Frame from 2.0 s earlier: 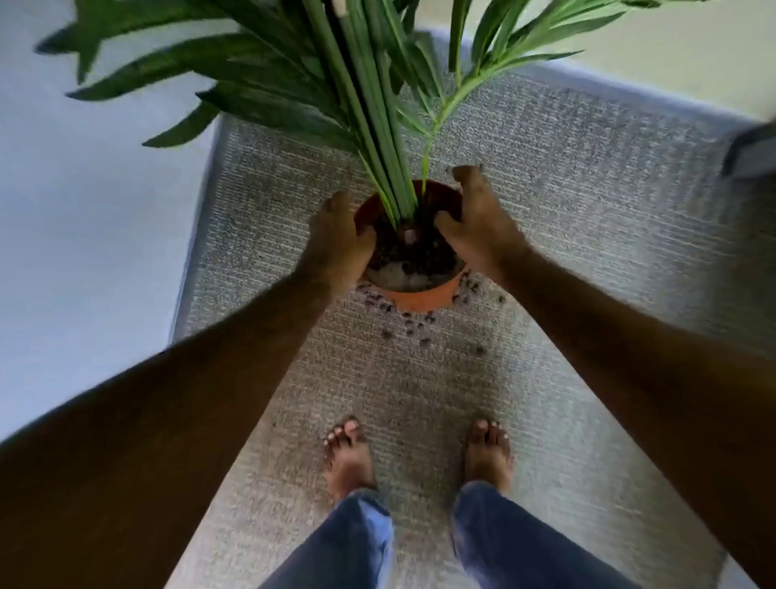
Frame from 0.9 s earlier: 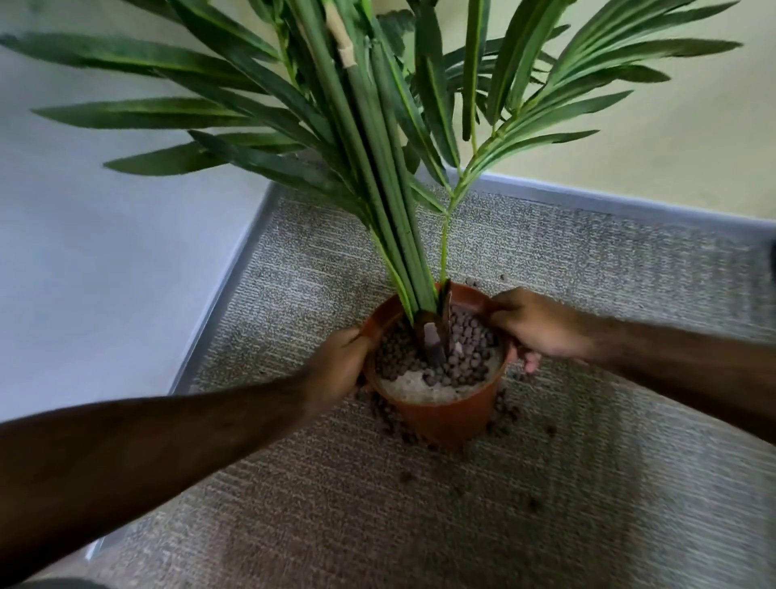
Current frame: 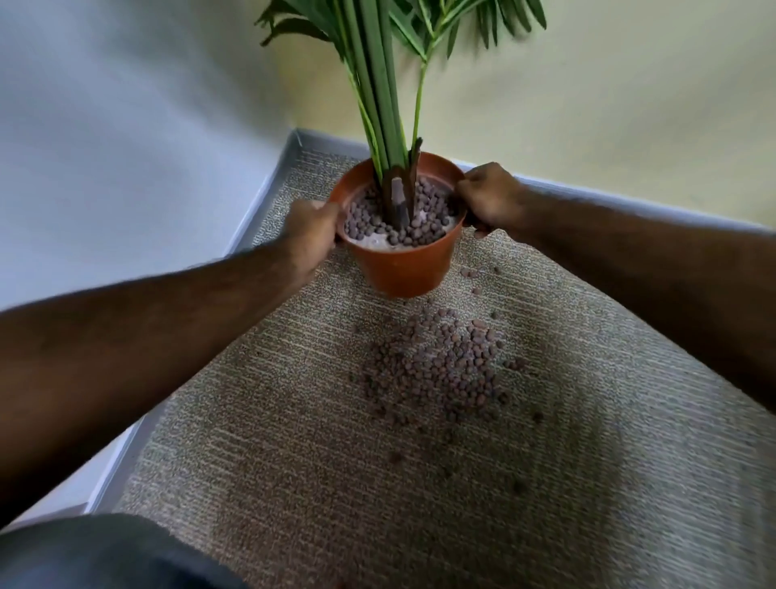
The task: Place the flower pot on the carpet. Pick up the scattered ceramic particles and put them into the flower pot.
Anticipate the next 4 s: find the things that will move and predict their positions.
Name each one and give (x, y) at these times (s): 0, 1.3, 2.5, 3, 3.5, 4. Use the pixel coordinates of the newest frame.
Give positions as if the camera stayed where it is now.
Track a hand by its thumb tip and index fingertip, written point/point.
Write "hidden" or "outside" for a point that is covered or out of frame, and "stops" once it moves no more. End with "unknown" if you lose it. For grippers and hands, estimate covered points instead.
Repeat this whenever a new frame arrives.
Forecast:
brown ceramic particles: (433, 364) (433, 364) (433, 364) (443, 342) (445, 313) (429, 242)
left hand: (339, 208)/(347, 227) (338, 213)/(345, 226) (358, 339)/(361, 323) (374, 356)/(387, 345) (404, 320)/(412, 320) (401, 241)/(407, 235)
right hand: (460, 192)/(450, 209) (447, 214)/(434, 216) (480, 328)/(491, 300) (456, 353)/(445, 335) (466, 330)/(459, 321) (440, 241)/(438, 226)

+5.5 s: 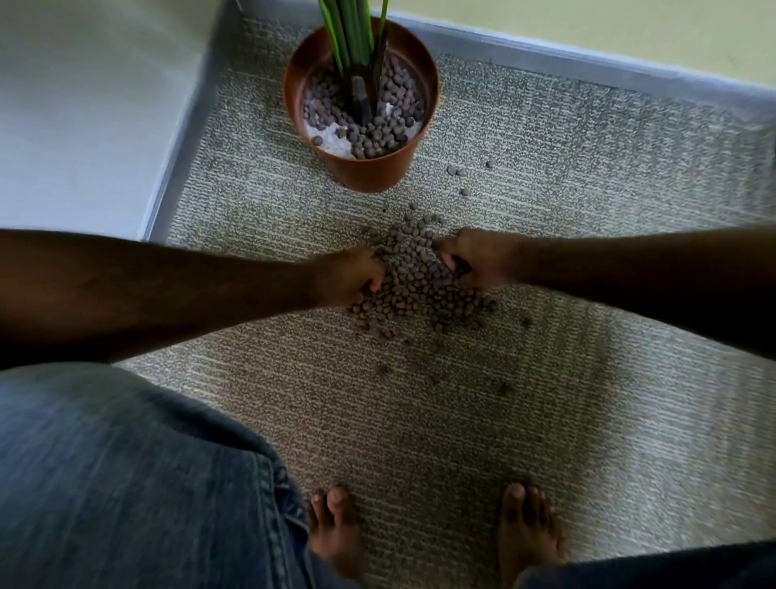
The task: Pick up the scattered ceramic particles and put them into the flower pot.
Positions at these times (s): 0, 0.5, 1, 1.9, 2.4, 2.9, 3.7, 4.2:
brown ceramic particles: (416, 277) (420, 255) (424, 233) (375, 122) (415, 285) (400, 291) (403, 301) (405, 294)

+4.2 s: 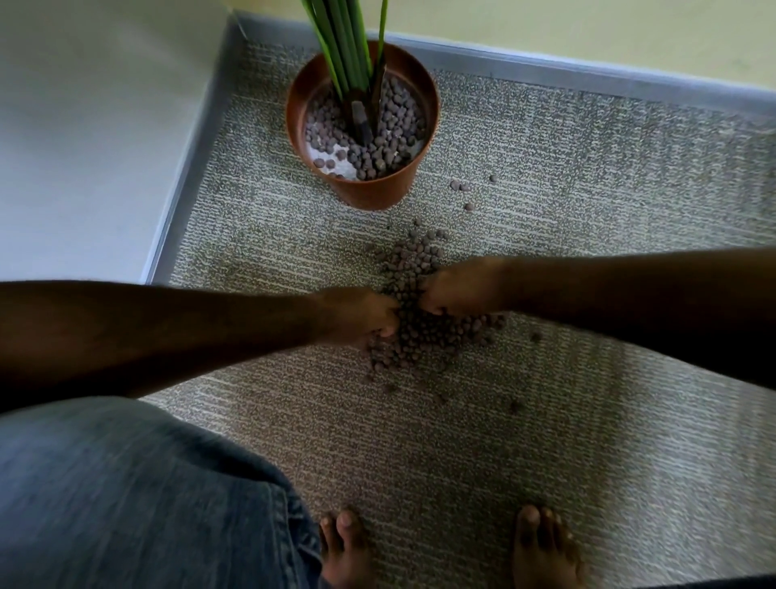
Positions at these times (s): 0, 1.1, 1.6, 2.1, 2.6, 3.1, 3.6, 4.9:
brown ceramic particles: (411, 310) (364, 125) (423, 316) (423, 316) (420, 324) (426, 330) (432, 320) (366, 152)
left hand: (375, 333)/(382, 331) (361, 157)/(365, 126) (379, 248)/(385, 231) (339, 477)/(354, 496) (373, 378)/(371, 388) (392, 368)/(400, 372) (383, 341)/(384, 342) (360, 172)/(366, 159)
right hand: (446, 307)/(437, 306) (392, 143)/(376, 123) (442, 217)/(446, 206) (500, 323)/(494, 287) (470, 343)/(438, 301) (466, 335)/(451, 333) (491, 317)/(476, 314) (396, 143)/(379, 122)

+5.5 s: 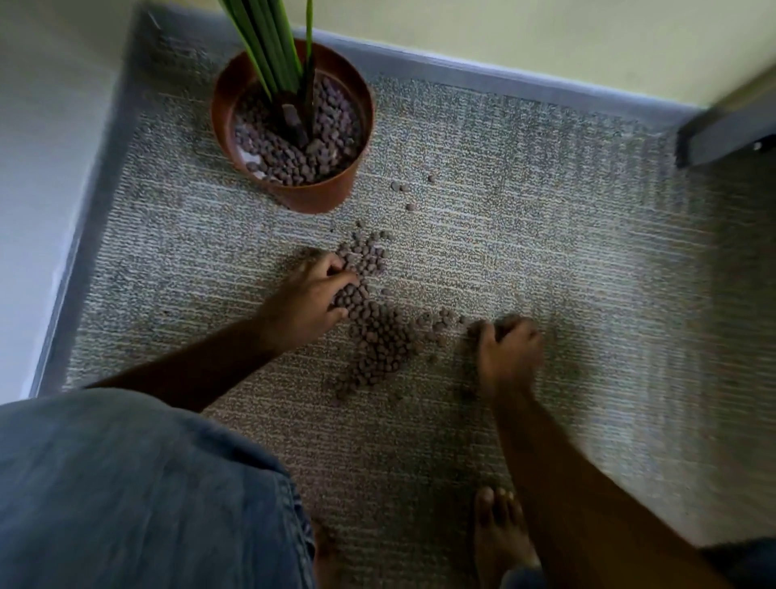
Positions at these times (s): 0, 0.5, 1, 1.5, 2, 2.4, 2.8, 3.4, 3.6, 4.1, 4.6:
brown ceramic particles: (376, 323) (380, 320) (373, 297) (365, 263) (288, 154) (369, 313) (364, 312) (360, 305) (356, 299) (359, 289) (352, 253)
left hand: (344, 316)/(353, 285) (350, 311)/(367, 284) (342, 303)/(352, 295) (343, 261)/(346, 254) (281, 167)/(285, 147) (327, 308)/(329, 277) (360, 336)/(361, 289) (355, 319)/(358, 295) (358, 314)/(357, 293) (370, 290)/(370, 275) (317, 234)/(330, 228)
right hand: (489, 323)/(507, 327) (403, 326)/(405, 311) (392, 300)/(388, 289) (396, 254)/(397, 243) (326, 151)/(308, 120) (391, 225)/(386, 216) (375, 311)/(384, 291) (370, 310)/(369, 292) (368, 302)/(365, 287) (378, 275)/(363, 272) (372, 228)/(368, 240)

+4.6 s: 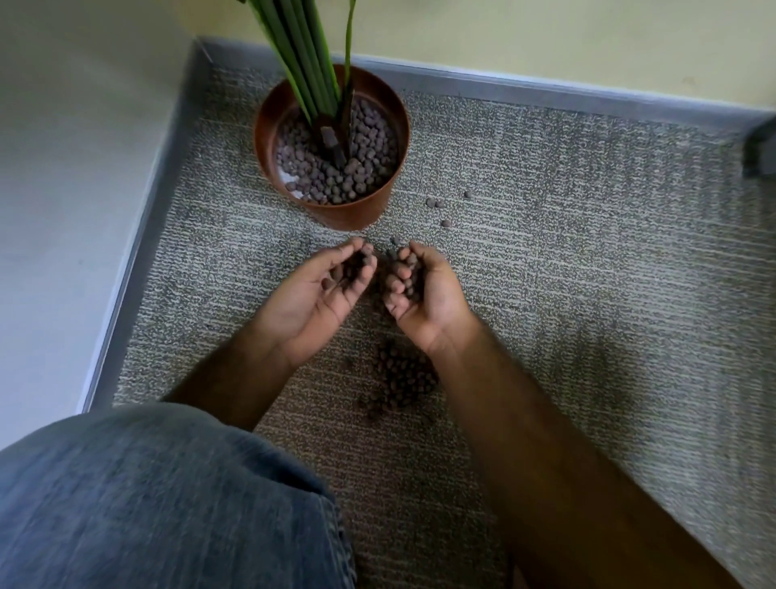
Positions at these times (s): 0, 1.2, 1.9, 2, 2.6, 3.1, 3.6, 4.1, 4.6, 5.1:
brown ceramic particles: (386, 271) (394, 332) (386, 293) (390, 296) (388, 294) (389, 250) (332, 169) (334, 169) (401, 373) (401, 373)
left hand: (351, 252)/(364, 246) (330, 212)/(343, 206) (371, 307)/(381, 273) (381, 307)/(386, 276) (377, 293)/(391, 275) (365, 244)/(378, 227) (314, 160)/(327, 149) (294, 126)/(323, 140) (261, 183)/(303, 184) (253, 272)/(319, 276)
right hand: (406, 245)/(402, 258) (439, 204)/(437, 199) (400, 299)/(401, 287) (397, 296)/(397, 287) (402, 289)/(382, 283) (412, 231)/(388, 228) (356, 151)/(342, 143) (375, 125)/(334, 124) (412, 161)/(399, 164) (475, 325)/(487, 328)

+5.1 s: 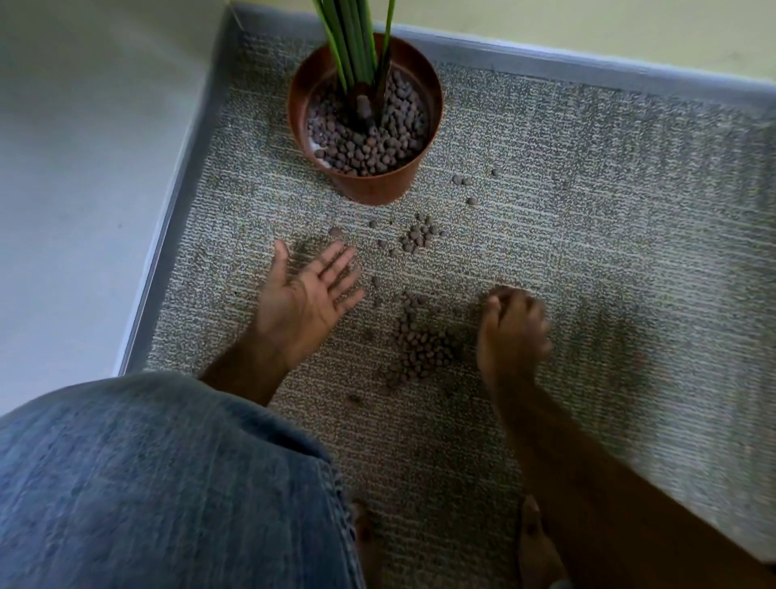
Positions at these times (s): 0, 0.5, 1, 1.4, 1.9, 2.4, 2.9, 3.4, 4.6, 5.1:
brown ceramic particles: (423, 346) (416, 344) (398, 332) (391, 328) (399, 323) (407, 274) (391, 135) (378, 137) (369, 377) (357, 327)
left hand: (285, 241)/(346, 248) (324, 296)/(345, 290) (370, 336)/(380, 312) (384, 338)/(392, 310) (396, 320)/(399, 302) (408, 261)/(417, 246) (334, 125)/(344, 121) (325, 131)/(339, 123) (366, 399)/(358, 390) (348, 313)/(339, 308)
right hand: (496, 304)/(508, 307) (435, 346)/(450, 338) (408, 342)/(414, 321) (402, 334)/(403, 320) (416, 313)/(406, 313) (425, 250)/(404, 246) (410, 120)/(390, 115) (401, 91)/(368, 91) (378, 393)/(364, 357) (393, 364)/(386, 357)

